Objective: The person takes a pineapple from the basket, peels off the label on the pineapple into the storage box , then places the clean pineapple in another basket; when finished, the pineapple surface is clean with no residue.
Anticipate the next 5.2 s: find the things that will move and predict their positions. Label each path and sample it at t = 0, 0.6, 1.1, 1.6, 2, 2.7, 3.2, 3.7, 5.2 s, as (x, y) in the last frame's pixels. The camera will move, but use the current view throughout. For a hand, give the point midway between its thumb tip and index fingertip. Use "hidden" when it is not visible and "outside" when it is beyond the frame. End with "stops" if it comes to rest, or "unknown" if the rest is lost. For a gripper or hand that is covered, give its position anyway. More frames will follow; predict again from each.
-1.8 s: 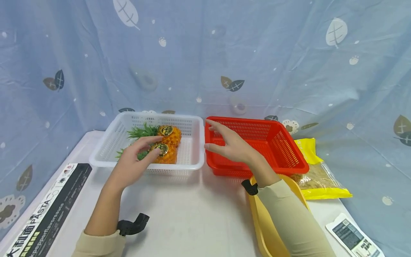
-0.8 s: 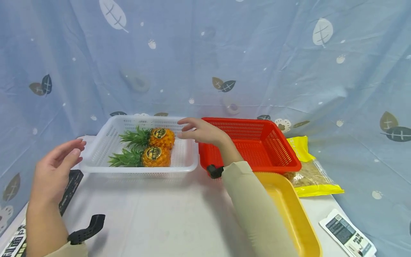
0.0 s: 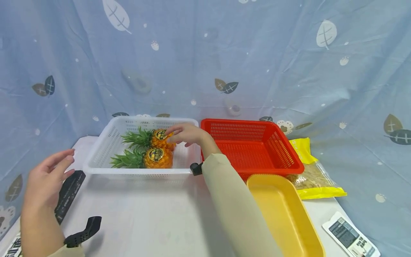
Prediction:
small pineapple with green crown: (149, 158) (149, 158) (149, 158) (149, 158) (149, 159) (153, 156) (154, 152) (153, 149) (152, 144)
round black and yellow label: (155, 155) (155, 155) (155, 155) (155, 155) (154, 156) (159, 150) (161, 147) (163, 142) (163, 136)
left hand: (75, 154) (81, 155) (88, 158) stops
right hand: (166, 139) (161, 148) (159, 156) (160, 158) (162, 157) (167, 151) (169, 149) (171, 146) (171, 140)

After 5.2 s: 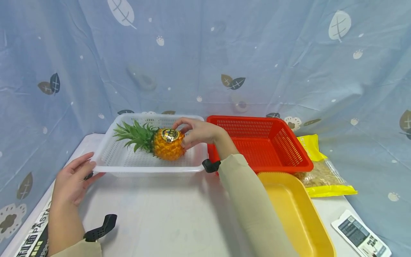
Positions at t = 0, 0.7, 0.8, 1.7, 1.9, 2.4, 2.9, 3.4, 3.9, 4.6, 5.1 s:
small pineapple with green crown: (159, 143) (167, 151) (169, 155) (188, 190) (193, 197) (200, 204) (202, 207) stops
round black and yellow label: (170, 135) (180, 144) (182, 148) (202, 182) (206, 189) (211, 197) (212, 200) stops
right hand: (178, 138) (188, 146) (190, 149) (210, 181) (215, 188) (220, 196) (221, 200) stops

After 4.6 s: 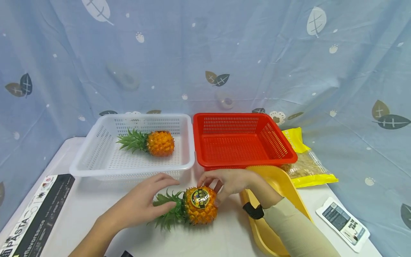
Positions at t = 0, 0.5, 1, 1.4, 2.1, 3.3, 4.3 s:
left hand: (179, 195) (190, 205) stops

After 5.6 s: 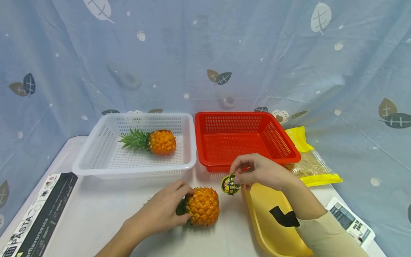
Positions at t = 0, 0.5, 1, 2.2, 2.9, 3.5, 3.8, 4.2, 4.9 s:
round black and yellow label: (231, 185) (240, 183) (252, 186) (258, 195) (256, 196) stops
right hand: (234, 179) (244, 178) (257, 181) (260, 192) (258, 193) (256, 191) (257, 190) (258, 188) (241, 181)

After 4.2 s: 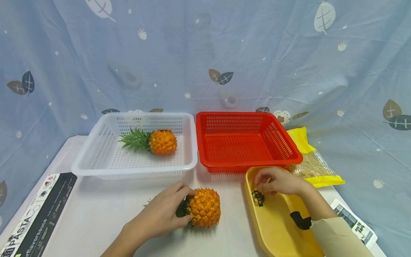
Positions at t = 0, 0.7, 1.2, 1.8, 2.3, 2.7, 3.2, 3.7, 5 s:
small pineapple with green crown: (196, 208) (196, 208) (196, 208) (196, 208) (196, 208) (195, 208) (196, 208) (194, 206) (237, 159)
left hand: (195, 209) (194, 209) (195, 209) (195, 209) (195, 209) (195, 209) (195, 209) (192, 204) (147, 181)
right hand: (259, 189) (243, 183) (223, 184) (209, 187) (206, 197) (207, 206) (209, 205) (209, 201) (259, 154)

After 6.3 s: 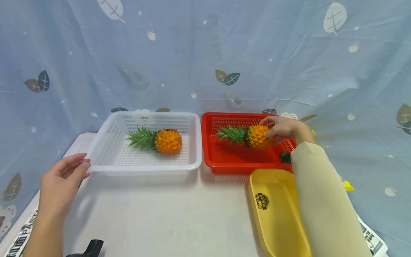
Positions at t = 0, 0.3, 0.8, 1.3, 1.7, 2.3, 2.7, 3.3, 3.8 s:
right hand: (265, 131) (264, 132) (262, 130) (262, 133) (262, 132) (261, 129) (263, 124) (253, 118) (237, 118)

